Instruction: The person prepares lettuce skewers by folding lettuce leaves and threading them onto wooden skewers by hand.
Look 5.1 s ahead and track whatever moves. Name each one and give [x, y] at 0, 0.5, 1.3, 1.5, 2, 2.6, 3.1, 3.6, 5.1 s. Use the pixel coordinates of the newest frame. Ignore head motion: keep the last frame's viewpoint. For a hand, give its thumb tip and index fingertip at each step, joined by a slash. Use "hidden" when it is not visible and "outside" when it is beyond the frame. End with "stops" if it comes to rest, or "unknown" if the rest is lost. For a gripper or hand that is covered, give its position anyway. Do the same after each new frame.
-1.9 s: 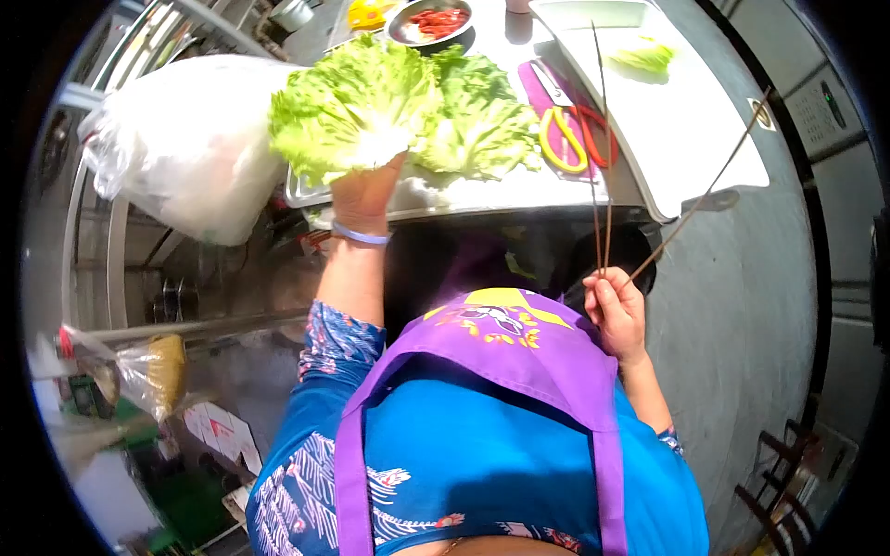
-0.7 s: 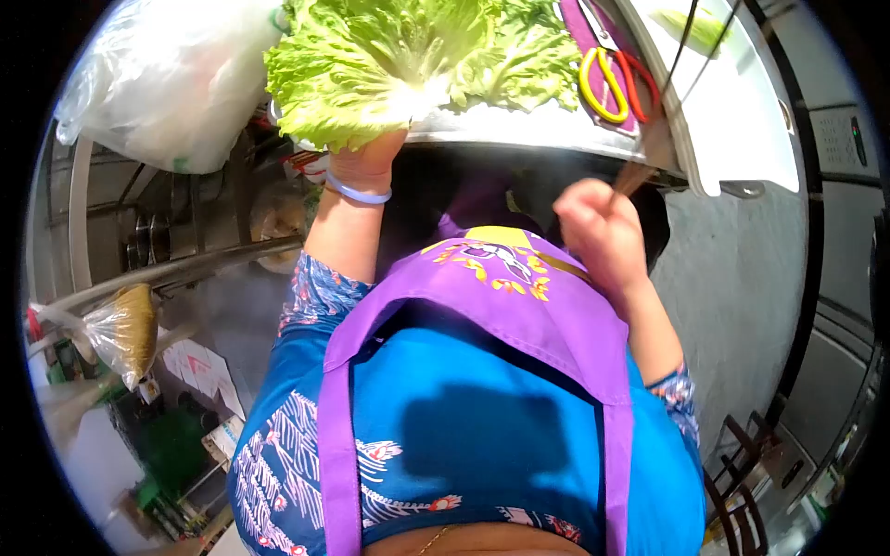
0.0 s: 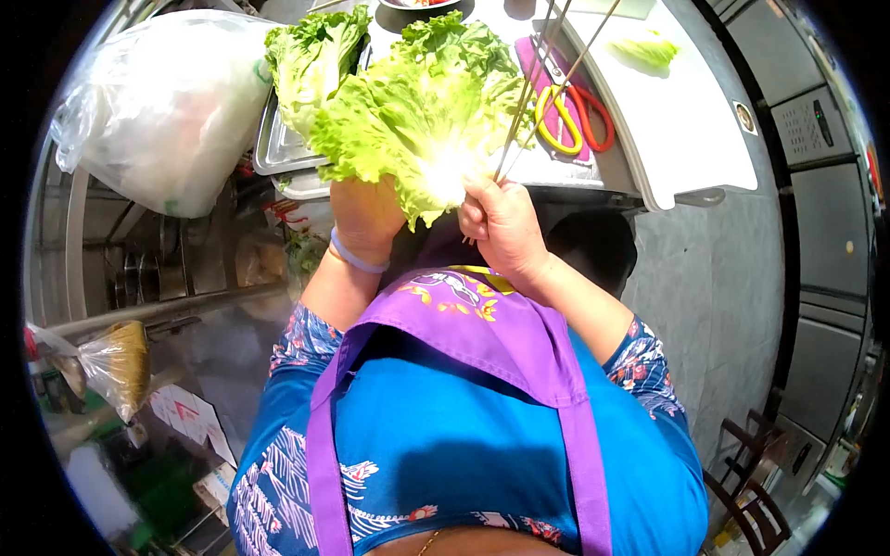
bunch of wooden skewers: [540, 86] [520, 96] [679, 123] [639, 118] [555, 112] [520, 71] [600, 41] [700, 21] [633, 77]
large green lettuce leaf: [414, 139] [402, 141] [566, 93] [516, 62] [457, 88] [436, 88] [445, 95] [594, 39] [697, 156]
large green lettuce leaf: [482, 94] [482, 94] [482, 94] [482, 94] [482, 94] [482, 94] [482, 94] [482, 94] [534, 130]
left hand: [350, 154]/[383, 123] [361, 134]/[388, 97] [496, 151]/[527, 139] [484, 104]/[491, 83] [403, 113]/[385, 80] [419, 134]/[431, 127] [413, 146]/[419, 132] [435, 107]/[410, 88] [555, 236]/[581, 192]
right hand: [467, 175]/[471, 191] [476, 186]/[480, 182] [601, 160]/[610, 183] [577, 133]/[580, 143] [509, 126]/[507, 125] [480, 106]/[512, 77] [506, 96]/[508, 73] [618, 68]/[611, 59] [590, 177]/[552, 151]

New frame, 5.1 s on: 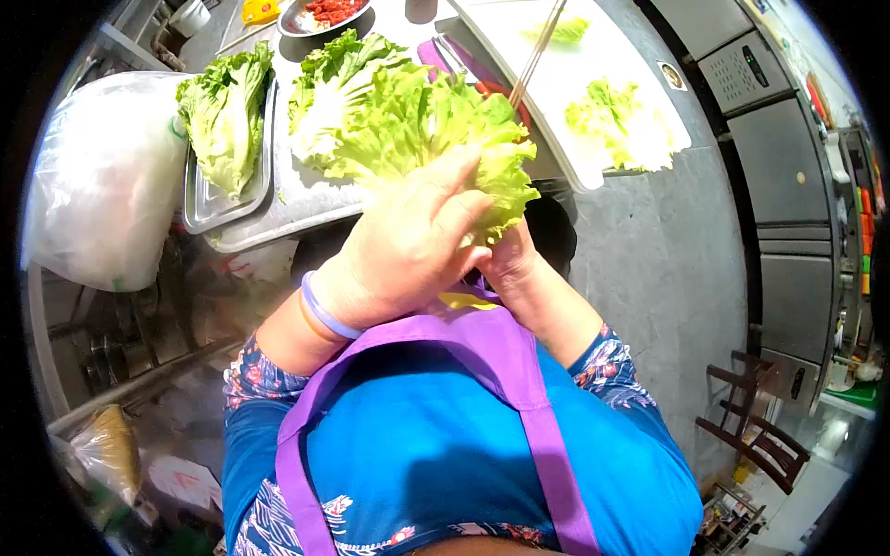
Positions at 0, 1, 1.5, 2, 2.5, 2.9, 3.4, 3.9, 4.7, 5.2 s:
bunch of wooden skewers: [531, 63] [505, 85] [534, 98] [549, 106] [808, 133] [679, 74] [516, 56] [530, 72] [474, 67] [518, 84]
large green lettuce leaf: [438, 139] [429, 194] [430, 180] [445, 172] [682, 126] [605, 121] [613, 121] stops
large green lettuce leaf: [341, 95] [341, 95] [341, 95] [341, 95] [341, 95] [341, 95] [341, 95] [259, 64] [329, 171] [341, 151]
left hand: [472, 247]/[488, 198] [385, 177]/[398, 157] [372, 147]/[391, 133] [371, 137]/[399, 124] [340, 150]/[364, 130] [273, 142]/[284, 121] [359, 103]/[334, 67] [241, 81]/[256, 65] [263, 183]/[293, 149] [292, 166]/[317, 144]
right hand: [499, 178]/[457, 158] [504, 117]/[448, 115] [483, 142]/[468, 126] [510, 129]/[482, 114] [747, 122]/[740, 114] [610, 96]/[625, 92] [495, 196]/[480, 195] [495, 207]/[478, 207] [411, 128]/[418, 125] [426, 145]/[429, 136]

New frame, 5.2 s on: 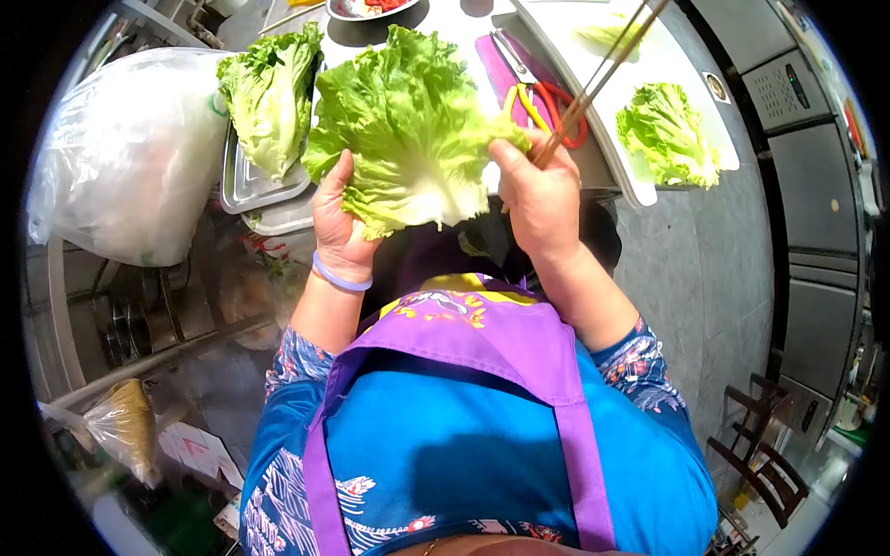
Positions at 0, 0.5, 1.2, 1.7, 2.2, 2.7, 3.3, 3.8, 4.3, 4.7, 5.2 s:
bunch of wooden skewers: [590, 95] [523, 74] [679, 144] [606, 85] [417, 101] [689, 144] [650, 180] [639, 174] [682, 149] [671, 170] [729, 245]
large green lettuce leaf: [406, 146] [427, 166] [437, 163] [415, 161] [436, 145] [551, 143] [527, 172] [521, 180] [500, 206] [498, 193] [484, 185]
left hand: [346, 155]/[374, 134] [354, 164]/[386, 145] [358, 158]/[389, 135] [330, 145]/[367, 122] [380, 90]/[426, 76] [431, 139]/[462, 137] [476, 176]/[500, 163] [444, 185]/[475, 168] [403, 192]/[439, 154] [417, 179]/[413, 133] [411, 202]/[410, 138]
right hand: [493, 147]/[495, 138] [497, 124]/[490, 127] [514, 184]/[512, 174] [537, 131]/[537, 128] [473, 195]/[483, 153] [635, 171]/[619, 153] [610, 187]/[581, 167] [592, 181]/[571, 170] [583, 231]/[569, 199] [578, 221]/[567, 183] [562, 240]/[561, 211]

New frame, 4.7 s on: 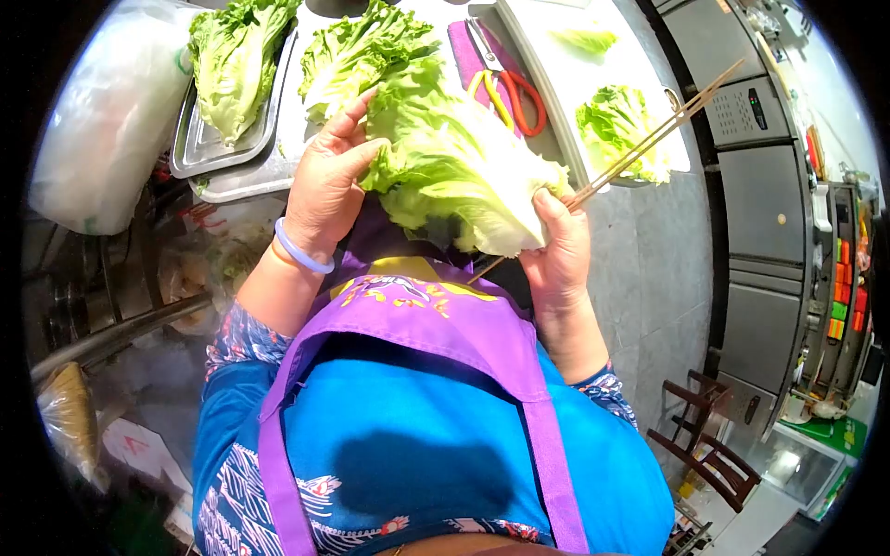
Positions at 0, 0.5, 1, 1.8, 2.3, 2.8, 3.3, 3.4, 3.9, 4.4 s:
bunch of wooden skewers: [633, 156] [687, 224] [740, 166] [634, 109] [572, 88] [471, 104] [458, 150] [495, 47] [519, 30] [518, 53]
large green lettuce leaf: [459, 167] [447, 158] [517, 145] [627, 131] stops
ruffled green lettuce leaf: [359, 58] [359, 58] [366, 64] [373, 69] [363, 49] [365, 78] [381, 71] [389, 72] [391, 77] [377, 67]
left hand: [381, 145]/[382, 99] [375, 164]/[379, 103] [392, 79]/[386, 32] [341, 55]/[329, 45] [338, 37]/[329, 37] [349, 78]/[378, 57] [358, 66]/[372, 52] [347, 74]/[353, 55] [327, 68]/[347, 47] [299, 77]/[314, 46]
right hand: [539, 196]/[529, 161] [523, 212]/[523, 185] [617, 182]/[607, 152] [660, 191]/[655, 176] [517, 194]/[504, 182] [443, 58]/[428, 73] [431, 61]/[430, 44] [450, 58]/[449, 46] [474, 54]/[472, 49] [474, 87]/[472, 84]

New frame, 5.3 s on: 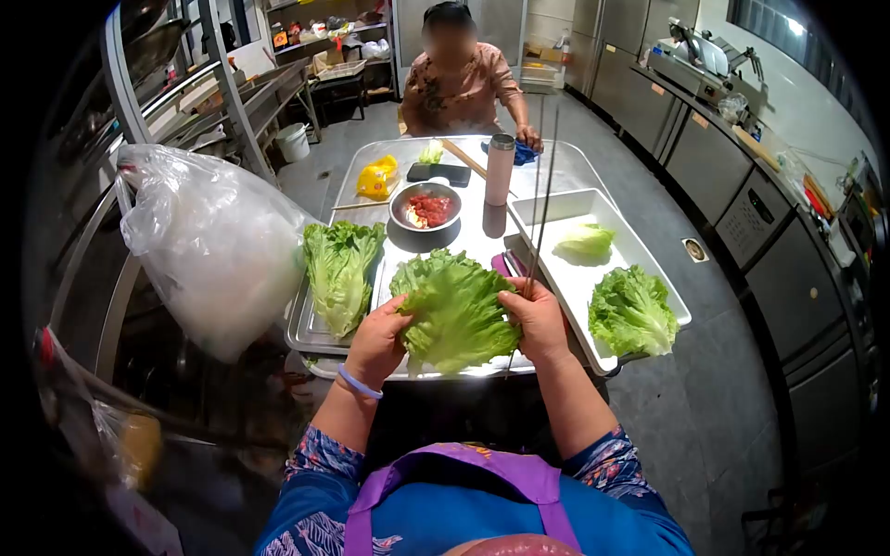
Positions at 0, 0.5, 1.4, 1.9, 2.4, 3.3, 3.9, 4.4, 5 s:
bunch of wooden skewers: [540, 236] [529, 268] [535, 288] [525, 298] [463, 328] [504, 317] [519, 320] [513, 305] [508, 318]
ruffled green lettuce leaf: [453, 311] [457, 315] [454, 328] [471, 324] [412, 312] [430, 327] [432, 327] [421, 332] [442, 338]
left hand: [416, 318]/[430, 298] [412, 310]/[431, 296] [395, 331]/[412, 313] [407, 312]/[424, 299] [452, 355]/[445, 326] [380, 323]/[404, 309] [364, 322]/[390, 305] [366, 333]/[394, 313] [419, 329]/[418, 310]
right hand: [501, 295]/[502, 284] [504, 299]/[505, 291] [504, 314]/[508, 307] [513, 300]/[513, 295] [450, 301]/[439, 297] [480, 321]/[483, 324] [486, 327]/[484, 335] [491, 308]/[485, 307] [480, 327]/[475, 320]

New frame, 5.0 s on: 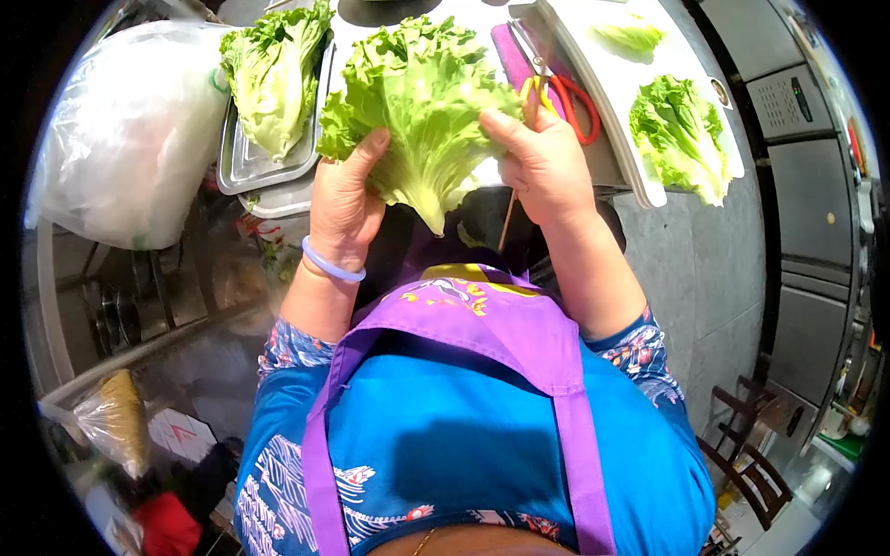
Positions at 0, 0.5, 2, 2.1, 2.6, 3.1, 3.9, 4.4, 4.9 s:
bunch of wooden skewers: [533, 108] [606, 108] [525, 152] [501, 139] [513, 130] [588, 127] [598, 140] [518, 219] [512, 141]
ruffled green lettuce leaf: [421, 139] [462, 136] [689, 150] stops
narrow-stemmed green lettuce leaf: hidden hidden [394, 83] [408, 93] [440, 136] [461, 127] [468, 144] [418, 123] [403, 123]
left hand: [380, 130]/[378, 100] [403, 127]/[430, 116] [347, 106]/[352, 80] [376, 127]/[381, 93] [406, 157]/[430, 128] [385, 136]/[399, 119] [376, 146]/[373, 109] [414, 167]/[414, 114] [376, 184]/[378, 113]
right hand: [485, 119]/[476, 108] [549, 122]/[540, 110] [497, 139]/[477, 137] [486, 117]/[462, 116] [462, 154]/[455, 129] [535, 146]/[527, 122] [555, 142]/[553, 122] [461, 98]/[433, 89] [501, 140]/[491, 153]

